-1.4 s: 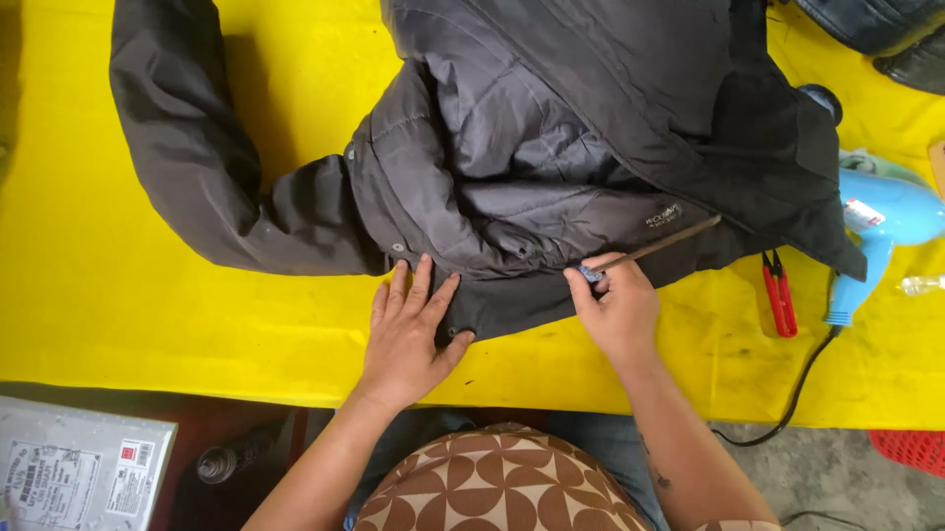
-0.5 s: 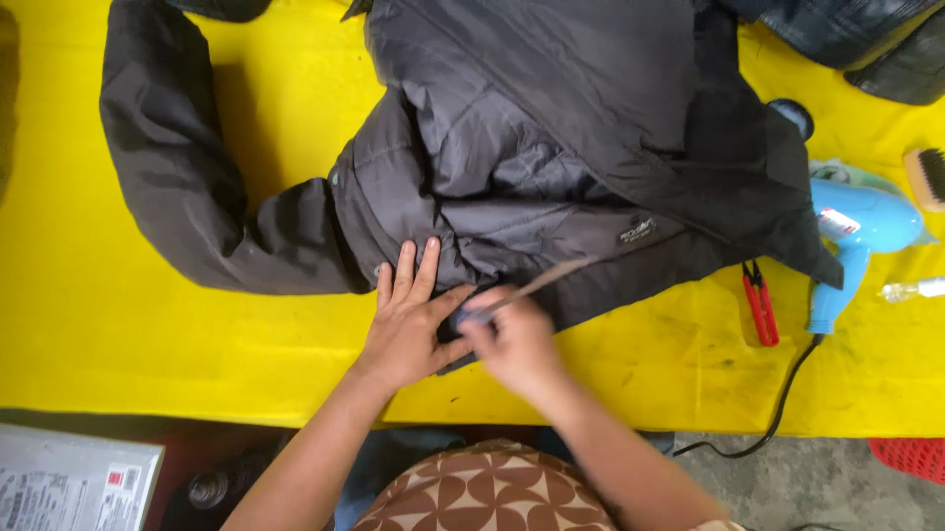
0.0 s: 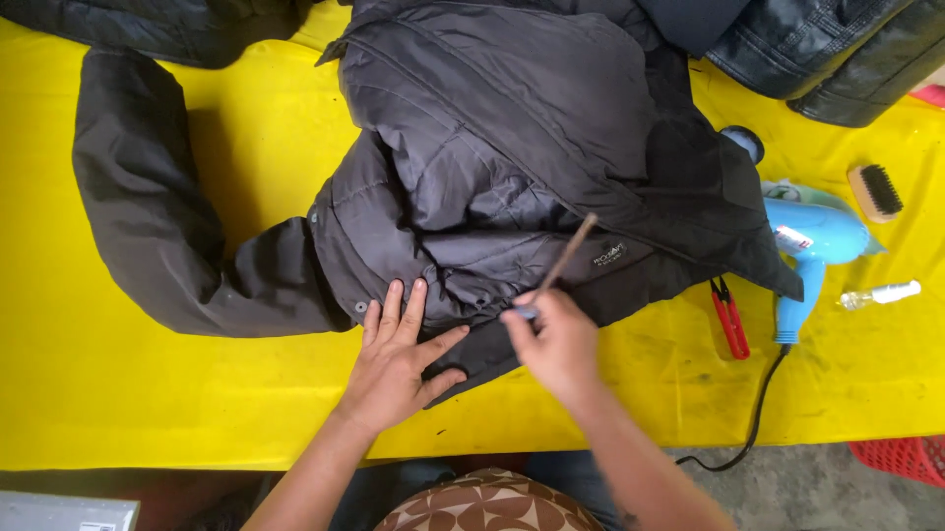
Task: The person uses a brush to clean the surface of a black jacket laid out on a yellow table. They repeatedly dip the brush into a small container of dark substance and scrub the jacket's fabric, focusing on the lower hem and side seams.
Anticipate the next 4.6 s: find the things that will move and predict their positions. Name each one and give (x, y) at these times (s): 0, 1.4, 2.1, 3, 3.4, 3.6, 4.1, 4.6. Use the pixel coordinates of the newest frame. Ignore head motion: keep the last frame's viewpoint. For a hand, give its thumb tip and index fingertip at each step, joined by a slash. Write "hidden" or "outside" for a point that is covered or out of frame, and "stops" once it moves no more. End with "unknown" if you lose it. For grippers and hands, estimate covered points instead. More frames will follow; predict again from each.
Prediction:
thin long-handled brush with blue tip: (557, 268) (511, 317) (533, 305) (562, 302) (580, 298) (538, 296) (588, 280) (601, 285)
right hand: (503, 319)/(518, 305) (469, 353)/(483, 339) (477, 341)/(492, 332) (486, 339)/(493, 330) (510, 329)/(525, 320) (480, 338)/(489, 319) (512, 316)/(532, 310) (536, 310)/(557, 310)

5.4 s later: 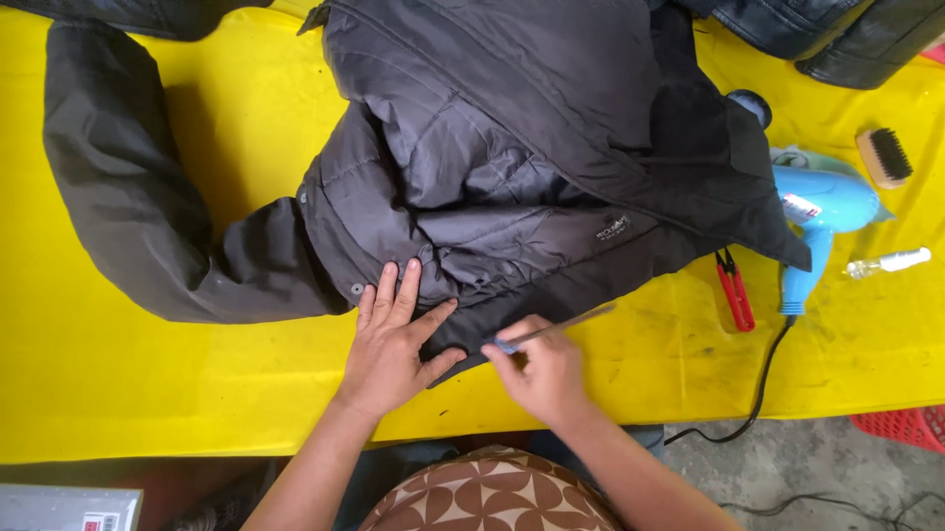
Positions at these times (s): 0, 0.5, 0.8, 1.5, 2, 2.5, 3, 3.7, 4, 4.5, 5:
thin long-handled brush with blue tip: (551, 327) (573, 317) (620, 269) (601, 258) (566, 276) (507, 300) (476, 315) (497, 303) (553, 264) (586, 267) (619, 274)
right hand: (490, 346)/(503, 339) (500, 335)/(514, 327) (543, 295)/(560, 288) (533, 289)/(552, 283) (500, 302)/(517, 295) (452, 330)/(465, 319) (443, 337)/(457, 326) (457, 320)/(470, 315) (498, 297)/(517, 297) (517, 295)/(539, 298) (541, 300)/(562, 297)

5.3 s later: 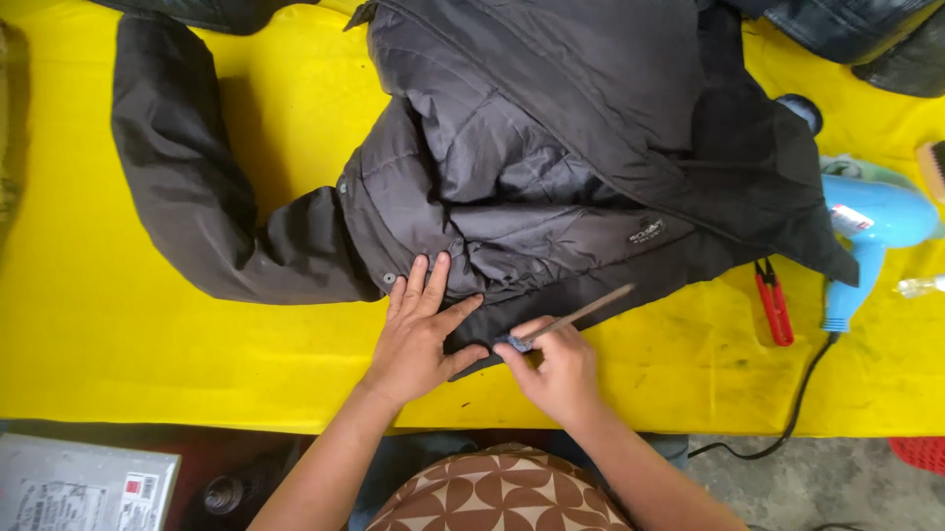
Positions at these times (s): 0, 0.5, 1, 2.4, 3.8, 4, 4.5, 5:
thin long-handled brush with blue tip: (569, 319) (611, 313) (666, 294) (524, 301) (560, 324) (501, 366) (537, 329) (536, 353)
left hand: (484, 353)/(481, 298) (484, 354)/(481, 299) (432, 307)/(434, 302) (437, 342)/(448, 328) (437, 349)/(447, 334) (437, 350)/(447, 334) (430, 354)/(447, 334) (429, 356)/(445, 324)
right hand: (501, 346)/(520, 334) (520, 337)/(538, 332) (559, 309)/(581, 304) (456, 330)/(464, 318) (463, 352)/(470, 342) (453, 352)/(456, 348) (453, 343)/(459, 332) (457, 367)/(461, 362)

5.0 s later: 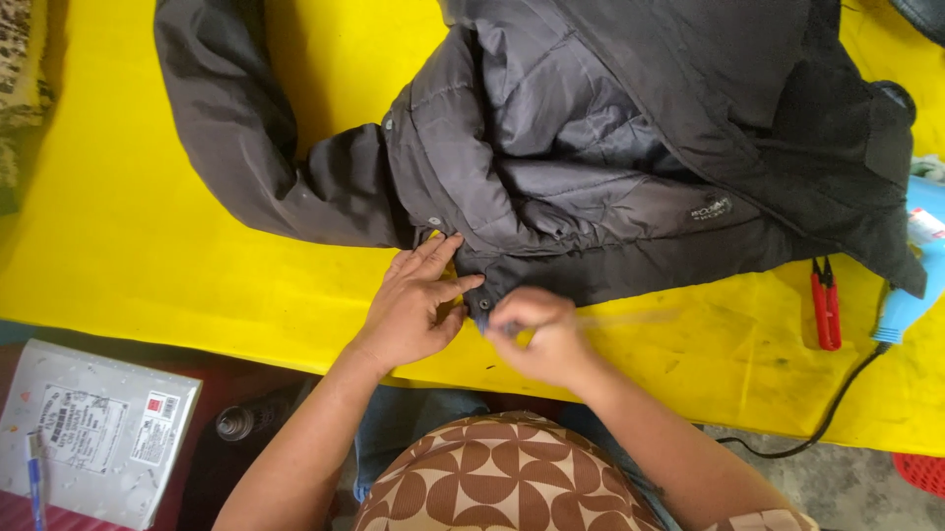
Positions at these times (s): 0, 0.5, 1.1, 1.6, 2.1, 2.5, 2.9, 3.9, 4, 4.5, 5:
thin long-handled brush with blue tip: (571, 323) (554, 364) (559, 342) (550, 342) (547, 328) (561, 327) (554, 332) (686, 255) (696, 254) (651, 276) (591, 285)
left hand: (459, 313)/(478, 283) (458, 313)/(479, 285) (457, 313)/(477, 285) (457, 314)/(479, 285) (458, 313)/(480, 286) (458, 311)/(480, 284) (469, 311)/(480, 286) (477, 307)/(480, 285) (474, 304)/(481, 285) (477, 305)/(474, 289) (489, 291)/(488, 276)
right hand: (487, 328)/(492, 323) (482, 324)/(480, 323) (481, 321)/(487, 322) (476, 316)/(482, 314) (478, 317)/(484, 315) (482, 318)/(488, 315) (484, 323)/(494, 320) (579, 272)/(601, 267) (584, 269)/(606, 266) (554, 285)/(573, 283) (515, 308)/(532, 296)

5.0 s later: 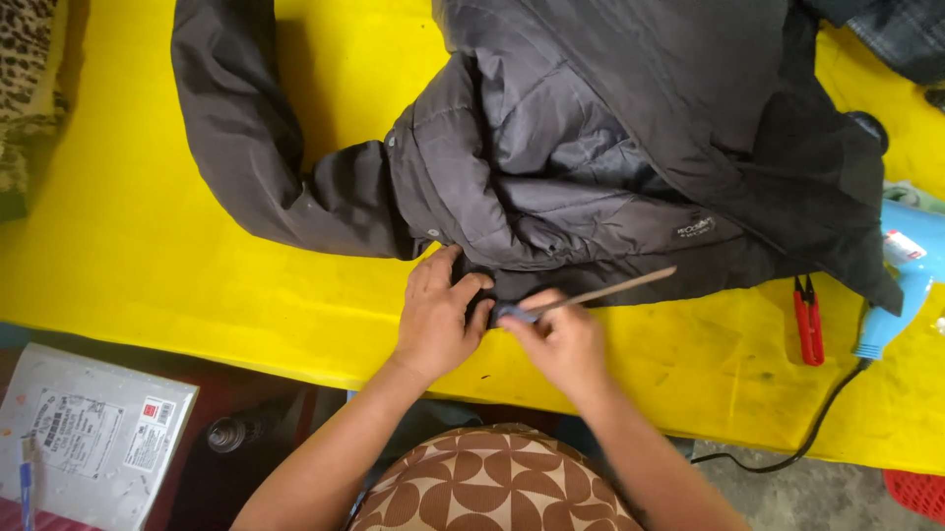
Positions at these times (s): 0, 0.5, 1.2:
thin long-handled brush with blue tip: (583, 296) (635, 281) (571, 279)
right hand: (510, 318)/(527, 307) (533, 302)/(550, 297) (504, 311)/(521, 306)

